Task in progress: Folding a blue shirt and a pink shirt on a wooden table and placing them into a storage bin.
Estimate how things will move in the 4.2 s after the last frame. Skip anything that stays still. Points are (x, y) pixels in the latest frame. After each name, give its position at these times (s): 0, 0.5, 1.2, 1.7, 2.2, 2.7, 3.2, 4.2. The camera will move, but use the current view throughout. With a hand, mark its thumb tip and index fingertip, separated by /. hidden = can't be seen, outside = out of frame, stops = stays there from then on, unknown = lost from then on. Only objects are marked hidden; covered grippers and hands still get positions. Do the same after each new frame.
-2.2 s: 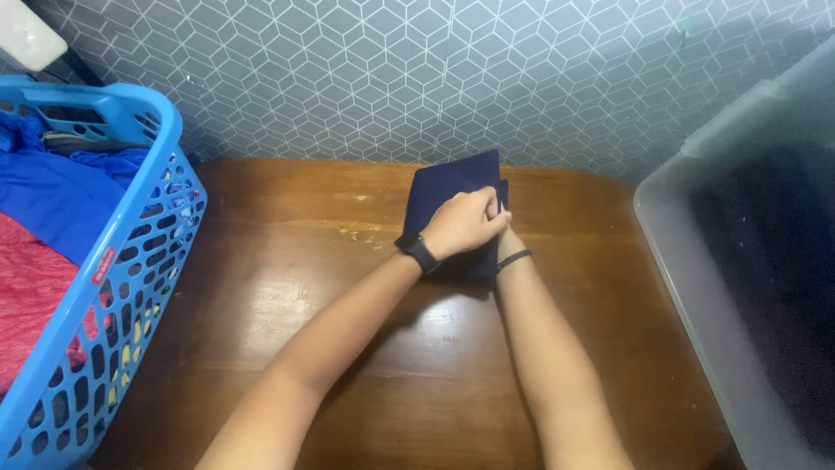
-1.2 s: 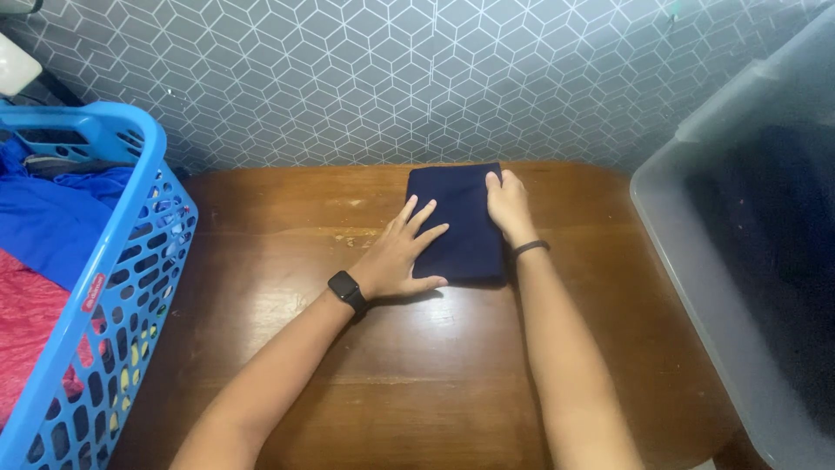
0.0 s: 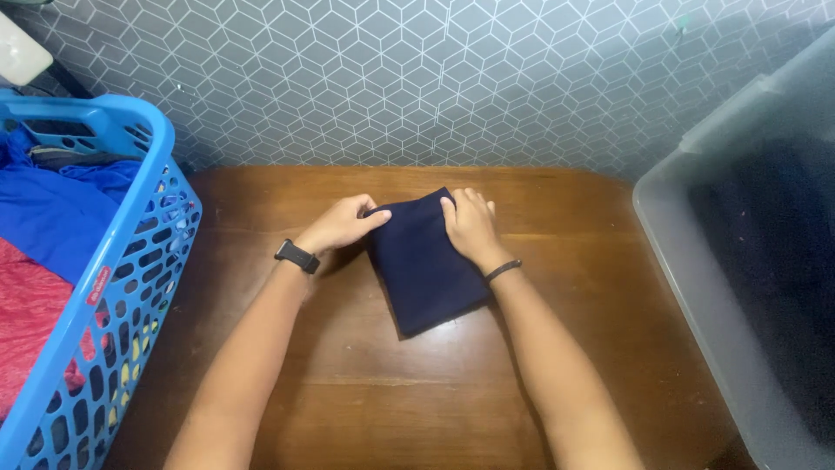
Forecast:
folded navy blue shirt: (428, 261) (415, 257) (414, 275) (401, 297) (405, 272) (430, 243) (426, 243) (446, 246)
left hand: (387, 214)/(375, 215) (381, 205)/(361, 212) (395, 219)/(362, 225) (398, 218)/(386, 223) (379, 211)/(369, 213) (434, 252)/(427, 213) (420, 284)/(395, 217) (421, 324)/(455, 303)
right hand: (443, 200)/(452, 203) (444, 203)/(454, 206) (434, 209)/(440, 213) (400, 229)/(427, 238) (430, 245)/(443, 232) (424, 212)/(423, 197) (435, 214)/(443, 188) (434, 223)/(440, 196)

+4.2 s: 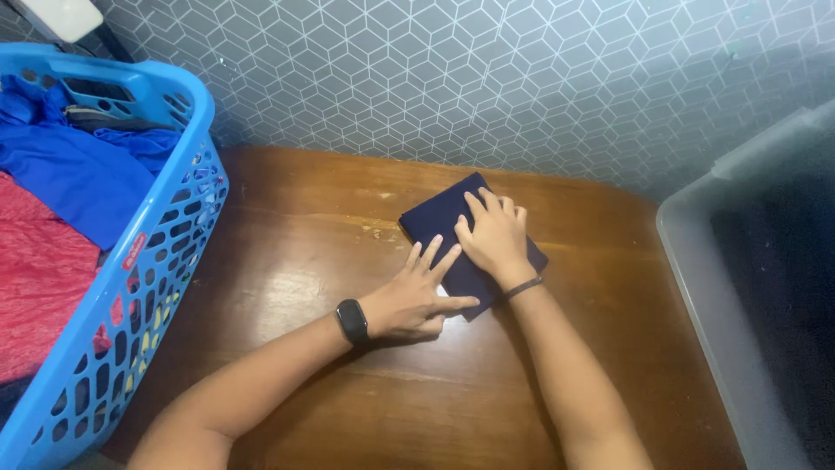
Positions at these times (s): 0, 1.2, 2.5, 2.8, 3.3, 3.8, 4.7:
folded navy blue shirt: (471, 244) (403, 305) (422, 339) (426, 303) (445, 249) (449, 251) (476, 251)
left hand: (439, 320)/(476, 302) (399, 237)/(401, 214) (403, 288)/(410, 278) (406, 253)/(427, 242) (452, 282)/(461, 242) (455, 307)/(468, 258) (435, 287)/(461, 281)
right hand: (461, 221)/(469, 194) (410, 256)/(415, 231) (420, 307)/(428, 291) (461, 265)/(466, 257) (480, 204)/(492, 190) (491, 199)/(494, 195) (496, 221)/(483, 229)

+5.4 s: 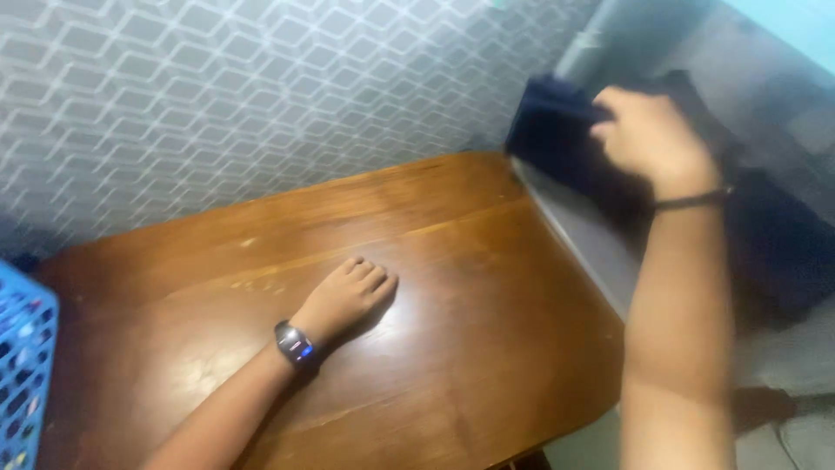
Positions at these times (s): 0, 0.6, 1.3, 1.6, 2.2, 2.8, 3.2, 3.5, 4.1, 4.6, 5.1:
folded navy blue shirt: (581, 137) (746, 139) (763, 170) (805, 199) (793, 244) (781, 248) (804, 234) (804, 234) (804, 234) hidden hidden
left hand: (388, 293)/(391, 284) (415, 274)/(422, 262) (429, 270)/(435, 254) (429, 269)/(436, 253) (429, 268)/(437, 254) (427, 265)/(435, 250) (386, 252)/(386, 240) (248, 243)/(237, 221) outside outside outside
right hand: (589, 136)/(592, 107) (763, 101)/(780, 105) (823, 130)/(826, 128) outside (797, 167)/(816, 173) (792, 167)/(818, 184) (626, 90)/(634, 87) (344, 182)/(347, 169) (292, 221)/(295, 206) (282, 228)/(284, 221) (288, 229)/(291, 222)

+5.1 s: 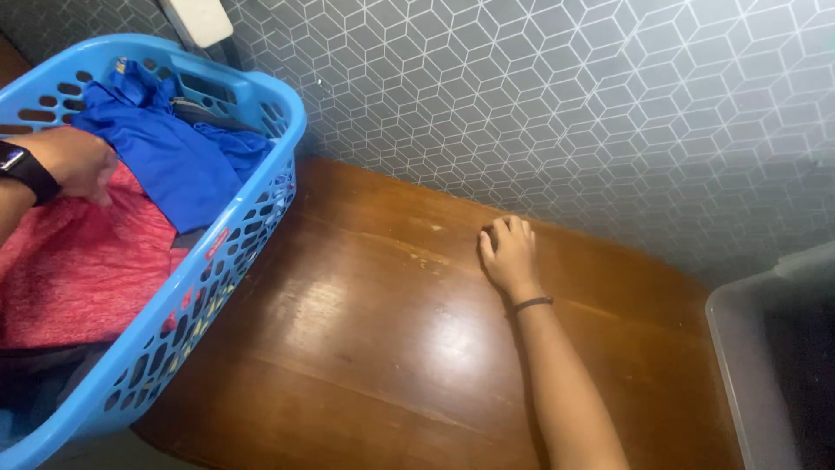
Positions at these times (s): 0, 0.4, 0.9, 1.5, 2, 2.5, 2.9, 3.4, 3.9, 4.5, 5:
pink shirt: (85, 261) (207, 191) (403, 224) (487, 239) (489, 307) (484, 265) (486, 258) (482, 301) (507, 284) (526, 262) (553, 259)
left hand: (106, 205)/(96, 186) (244, 83)/(210, 61) unknown
right hand: (482, 234)/(486, 229) (486, 235)/(489, 231) (466, 236)/(497, 186) (582, 214)/(609, 180) (538, 287)/(537, 238) (619, 228)/(635, 217) (582, 259)/(629, 203) (498, 266)/(493, 234) (653, 215)/(639, 209) (728, 267)/(716, 239) (817, 307)/(809, 280)

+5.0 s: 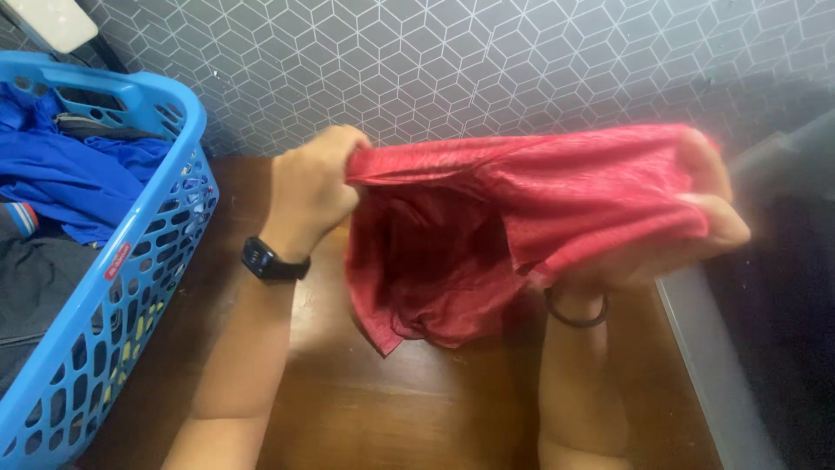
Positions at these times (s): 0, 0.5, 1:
pink shirt: (483, 222) (451, 214) (467, 222)
left hand: (355, 165)/(370, 148) (256, 129)/(262, 115) (295, 137)/(298, 132)
right hand: (672, 215)/(669, 193) (589, 176)/(631, 143) (708, 152)/(688, 145)

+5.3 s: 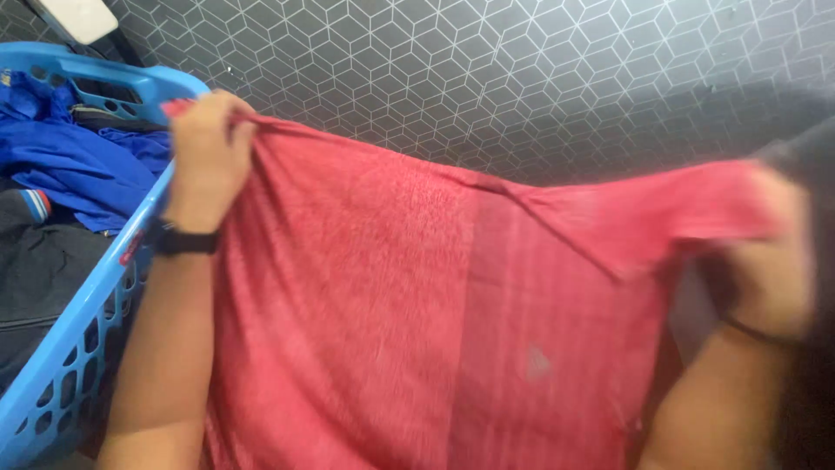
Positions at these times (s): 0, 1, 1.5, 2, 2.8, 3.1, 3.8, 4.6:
pink shirt: (431, 320) (402, 314) (399, 308) (400, 316) stops
left hand: (249, 125)/(248, 121) (337, 212)/(332, 188) (521, 378)/(534, 363) outside/(551, 446) (334, 189)/(324, 165) (326, 186)/(316, 161) (324, 185)/(315, 160) (292, 150)/(292, 148)

